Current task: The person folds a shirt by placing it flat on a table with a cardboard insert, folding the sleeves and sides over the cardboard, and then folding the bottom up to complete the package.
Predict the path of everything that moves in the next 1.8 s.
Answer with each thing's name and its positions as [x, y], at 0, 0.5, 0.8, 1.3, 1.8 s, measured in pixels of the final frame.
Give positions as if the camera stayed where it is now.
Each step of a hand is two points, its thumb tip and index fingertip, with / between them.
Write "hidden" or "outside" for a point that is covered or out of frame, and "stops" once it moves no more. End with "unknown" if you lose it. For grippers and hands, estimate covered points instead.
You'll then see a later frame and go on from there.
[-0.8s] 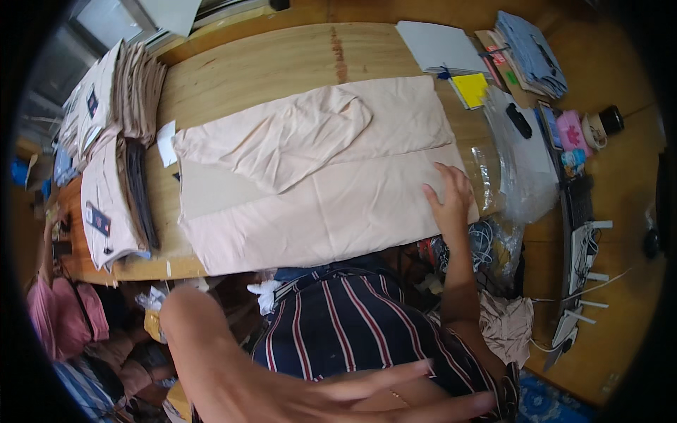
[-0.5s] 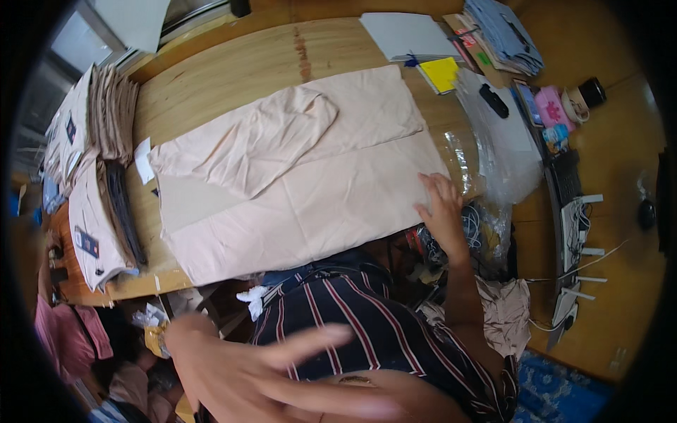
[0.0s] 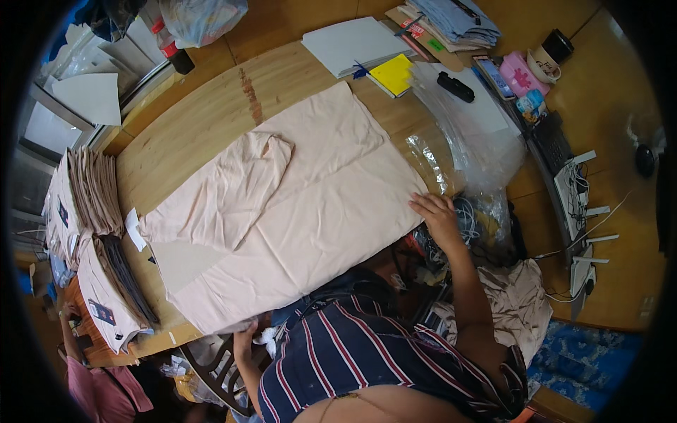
pale pink shirt: [284, 211] [272, 224] [272, 222] [247, 235] [225, 266]
left hand: [253, 329]/[243, 317] [145, 336]/[150, 321] [161, 251]/[158, 250] [198, 291]/[186, 276] [203, 328]/[189, 322]
right hand: [425, 214]/[414, 205] [439, 139]/[438, 134] [376, 112]/[382, 105] [330, 146]/[324, 129] [184, 250]/[174, 241]

